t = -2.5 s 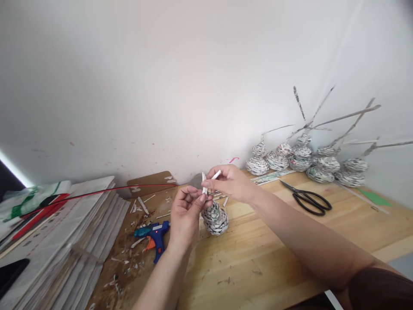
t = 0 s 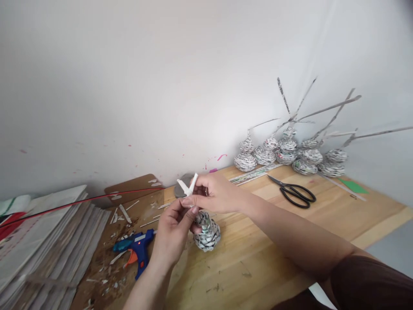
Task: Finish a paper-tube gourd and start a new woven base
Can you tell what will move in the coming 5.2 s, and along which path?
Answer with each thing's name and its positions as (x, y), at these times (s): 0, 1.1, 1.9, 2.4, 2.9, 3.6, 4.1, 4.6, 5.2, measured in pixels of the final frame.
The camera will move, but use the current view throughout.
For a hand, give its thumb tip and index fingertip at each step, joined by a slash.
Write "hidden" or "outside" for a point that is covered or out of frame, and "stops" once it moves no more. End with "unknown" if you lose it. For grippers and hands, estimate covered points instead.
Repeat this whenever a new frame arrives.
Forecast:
woven paper gourd with short forked white stem: (205, 227) (205, 222) (203, 219) (203, 215) (217, 223) (198, 207) (201, 205) (196, 210) (195, 209)
left hand: (201, 208)/(200, 203) (200, 206)/(197, 208) (199, 206)/(196, 205) (190, 204)/(186, 195) (193, 225)/(198, 211) (178, 201)/(185, 193) (183, 202)/(192, 194) (180, 196)/(180, 194) (178, 197)/(173, 195)
right hand: (186, 201)/(191, 201) (184, 188)/(195, 201) (185, 195)/(190, 196) (182, 201)/(186, 200) (186, 231)/(175, 227) (175, 208)/(171, 204) (182, 204)/(182, 205) (187, 184)/(194, 196) (183, 202)/(179, 198)

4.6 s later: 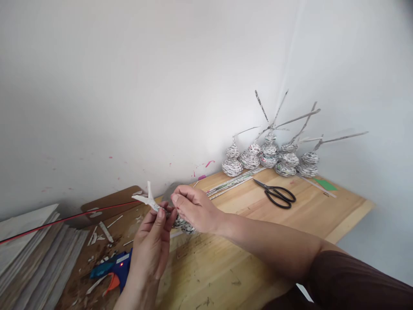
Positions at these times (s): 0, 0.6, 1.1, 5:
woven paper gourd with short forked white stem: (181, 222) (179, 222) (182, 220) (157, 227)
left hand: (164, 209)/(165, 206) (162, 210)/(158, 208) (162, 209)/(158, 209) (148, 210)/(153, 209)
right hand: (170, 197)/(178, 208) (164, 218)/(162, 213) (165, 209)/(167, 210) (193, 220)/(198, 213)

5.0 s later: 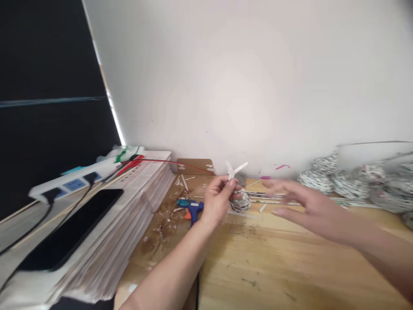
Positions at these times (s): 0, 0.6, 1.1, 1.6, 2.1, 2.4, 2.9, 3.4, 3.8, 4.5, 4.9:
woven paper gourd with short forked white stem: (239, 197) (247, 194) (246, 204) (246, 200) (247, 209) (249, 216) (248, 218) (252, 206) (247, 211) (246, 212) (246, 208)
left hand: (237, 180)/(236, 182) (251, 194)/(251, 198) (248, 189)/(251, 191) (248, 189)/(248, 198) (250, 193)/(249, 193) (249, 196)/(249, 199) (246, 196)/(243, 193) (247, 193)/(247, 190) (245, 191)/(245, 187) (245, 191)/(248, 188) (243, 192)/(244, 191)
right hand: (280, 209)/(280, 206) (243, 174)/(252, 187) (245, 176)/(250, 185) (242, 181)/(252, 188) (243, 180)/(244, 184) (241, 181)/(246, 187) (239, 181)/(248, 189) (245, 176)/(245, 182) (241, 180)/(246, 190) stops

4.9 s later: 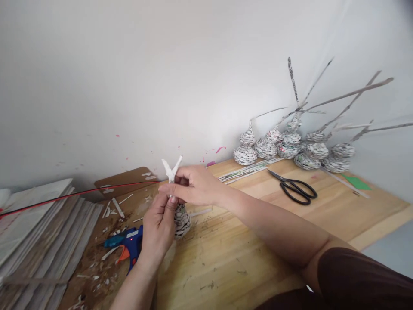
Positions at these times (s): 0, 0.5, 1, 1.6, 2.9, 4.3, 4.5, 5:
woven paper gourd with short forked white stem: (180, 215) (181, 214) (185, 217) (186, 218) (178, 214) (169, 209) (169, 209) (172, 211)
left hand: (175, 196)/(180, 193) (179, 197)/(181, 190) (179, 200)/(184, 200) (177, 201)/(183, 208) (189, 201)/(185, 196) (180, 197)/(168, 184) (177, 197)/(166, 189) (166, 194)/(166, 189)
right hand: (159, 190)/(177, 194) (161, 194)/(180, 195) (160, 194)/(179, 198) (161, 202)/(178, 205) (163, 188)/(175, 193) (168, 192)/(168, 194) (170, 191)/(170, 194) (170, 191)/(172, 191)

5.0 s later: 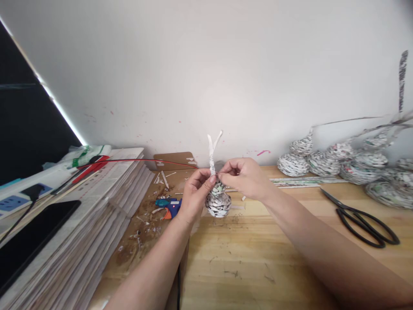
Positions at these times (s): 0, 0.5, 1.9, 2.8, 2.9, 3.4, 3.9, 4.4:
woven paper gourd with short forked white stem: (217, 195) (216, 192) (219, 186) (221, 176) (226, 173) (227, 179) (229, 175) (217, 172)
left hand: (216, 179)/(214, 175) (206, 172)/(211, 169) (210, 174)/(215, 165) (233, 196)/(221, 170) (222, 183)/(219, 167) (218, 176)/(222, 169) (226, 184)/(223, 169) (219, 178)/(221, 170)
right hand: (219, 177)/(219, 179) (217, 171)/(214, 175) (216, 166)/(225, 175) (213, 169)/(217, 166) (221, 158)/(224, 158) (220, 161)/(222, 161) (220, 158)/(225, 161) (221, 159)/(215, 166)

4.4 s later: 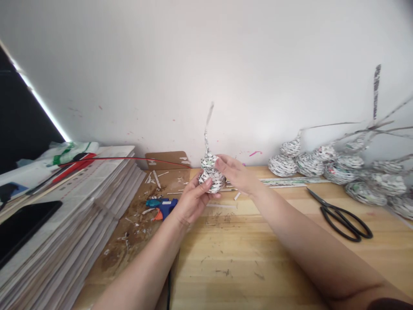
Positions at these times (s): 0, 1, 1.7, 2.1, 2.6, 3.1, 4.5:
woven paper gourd with short forked white stem: (210, 171) (221, 169) (262, 160) (261, 159) (261, 159) (262, 161) (230, 180)
right hand: (215, 158)/(208, 165) (219, 159)/(219, 155) (257, 152)/(257, 156) (265, 147)/(264, 145) (259, 146)/(263, 147) (259, 151)/(262, 149) (229, 166)/(229, 165)

